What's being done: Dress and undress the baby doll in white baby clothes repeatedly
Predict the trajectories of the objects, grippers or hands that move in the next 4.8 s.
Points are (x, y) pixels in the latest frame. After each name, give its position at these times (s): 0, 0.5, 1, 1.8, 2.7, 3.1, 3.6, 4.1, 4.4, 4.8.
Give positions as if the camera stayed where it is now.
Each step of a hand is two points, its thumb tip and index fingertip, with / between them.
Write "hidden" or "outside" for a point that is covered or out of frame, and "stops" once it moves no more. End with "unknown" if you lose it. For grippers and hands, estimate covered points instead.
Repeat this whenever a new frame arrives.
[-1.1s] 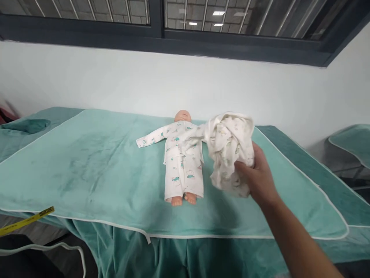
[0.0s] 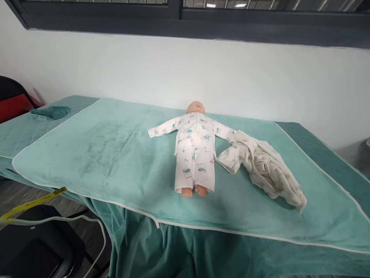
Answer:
crumpled cream baby clothes: (263, 166) (263, 166) (263, 166) (283, 173) stops

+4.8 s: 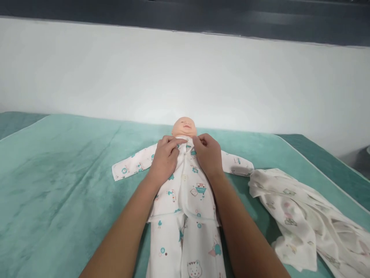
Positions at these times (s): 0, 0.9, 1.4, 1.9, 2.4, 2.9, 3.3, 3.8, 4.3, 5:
left hand: (175, 148)/(187, 143) (183, 157)/(189, 158) (181, 157)/(188, 158) (189, 176)/(191, 173) (190, 177)/(189, 176) (191, 178)/(190, 178) (191, 175)/(192, 176) (190, 175)/(192, 177) (190, 176)/(190, 178) (184, 161)/(171, 164)
right hand: (195, 138)/(197, 147) (194, 162)/(197, 167) (195, 156)/(193, 159) (187, 179)/(203, 186) (197, 182)/(205, 187) (199, 181)/(197, 186) (196, 176)/(196, 182) (195, 171)/(196, 178) (195, 169)/(195, 175) (192, 169)/(206, 174)

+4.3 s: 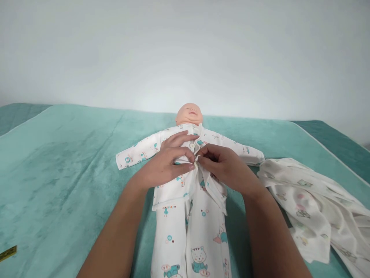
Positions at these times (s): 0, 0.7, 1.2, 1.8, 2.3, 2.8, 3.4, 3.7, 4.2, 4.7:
baby doll: (190, 178) (190, 178) (190, 178) (190, 178) (190, 178) (190, 178) (188, 170) (190, 169) (196, 169) (192, 166)
white baby shirt with teal print: (191, 170) (190, 165) (200, 160) (229, 165) (232, 166) (233, 164) (158, 172) (162, 169) (169, 170) (162, 172)
left hand: (194, 166)/(194, 168) (188, 150)/(173, 153) (168, 136)/(166, 139) (133, 152)/(139, 140) (163, 138)/(160, 134) (146, 139)/(150, 143) (146, 140)/(149, 140) (143, 139)/(148, 135) (144, 150)/(152, 139) (141, 150)/(149, 143)
right hand: (199, 159)/(199, 165) (196, 158)/(211, 164) (209, 150)/(226, 162) (265, 163)/(272, 178) (247, 166)/(249, 168) (247, 159)/(248, 153) (156, 148)/(156, 147) (161, 142)/(157, 139) (170, 136)/(167, 133) (204, 134)/(199, 129)

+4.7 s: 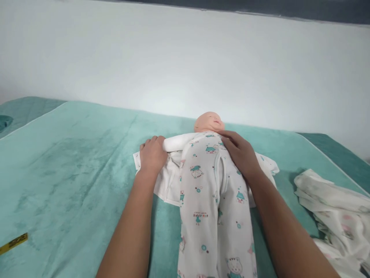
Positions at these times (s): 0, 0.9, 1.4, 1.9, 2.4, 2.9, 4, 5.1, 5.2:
baby doll: (213, 170) (220, 175) (207, 167) (200, 163) (194, 170) (204, 171) (206, 176) stops
white baby shirt with teal print: (172, 174) (246, 185) (248, 181) (242, 175) (235, 172) (243, 182) stops
white baby pants with teal print: (216, 210) (216, 210) (216, 210) (216, 210) (216, 210) (216, 210) (211, 230) (206, 229) (206, 228)
left hand: (158, 151)/(164, 145) (201, 148)/(205, 142) (236, 158)/(234, 149) (226, 155)/(228, 147) (219, 135)/(214, 132) (225, 143)/(220, 136) (194, 179)/(186, 169) (185, 201)/(181, 197) (185, 197)/(181, 196)
right hand: (223, 140)/(216, 135) (238, 151)/(234, 141) (244, 147)/(242, 138) (247, 152)/(242, 141) (258, 149)/(260, 141) (256, 137)/(254, 133) (226, 160)/(233, 167) (223, 216)/(231, 210) (224, 213)/(232, 211)

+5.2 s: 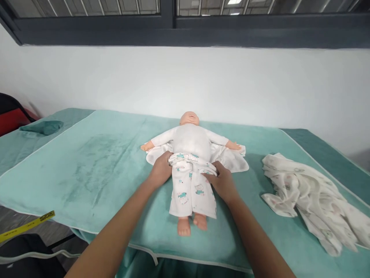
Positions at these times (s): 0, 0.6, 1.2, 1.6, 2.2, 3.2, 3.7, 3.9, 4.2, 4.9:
white baby pants with teal print: (193, 185) (192, 188) (194, 194) (195, 196) (196, 198) (194, 243) (183, 245) (182, 238) (190, 258) (179, 235)
left hand: (178, 162)/(175, 163) (175, 188)/(176, 170) (181, 222)/(182, 182) (194, 219)/(192, 190) (185, 214)/(191, 192) (186, 245)/(188, 220) outside/(176, 216) (163, 240)/(174, 233) (158, 253)/(147, 251) (155, 192)/(154, 195)
right hand: (203, 173)/(210, 173) (202, 188)/(208, 187) (203, 245)/(210, 186) (199, 221)/(208, 188) (199, 217)/(207, 198) outside/(201, 238) (220, 266)/(197, 231) (212, 258)/(192, 227) outside/(178, 240) (192, 202)/(201, 199)

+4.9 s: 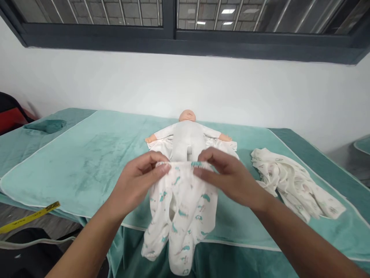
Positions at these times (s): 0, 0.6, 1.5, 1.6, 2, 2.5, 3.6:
baby doll: (188, 143) (188, 143) (188, 143) (188, 143) (188, 143) (189, 146) (130, 132)
white baby pants with teal print: (182, 208) (184, 185) (185, 179) (184, 177) (166, 172) (167, 184) (167, 184)
left hand: (168, 166)/(166, 170) (161, 142)/(156, 149) (187, 133)/(180, 114) (187, 140)/(176, 119) (166, 153)/(159, 148) (181, 155)/(180, 153) (122, 129)/(129, 137)
right hand: (195, 171)/(201, 171) (206, 141)/(217, 148) (188, 136)/(196, 132) (194, 131)/(200, 130) (192, 135)/(192, 126) (189, 128)/(196, 123) (137, 114)/(141, 110)

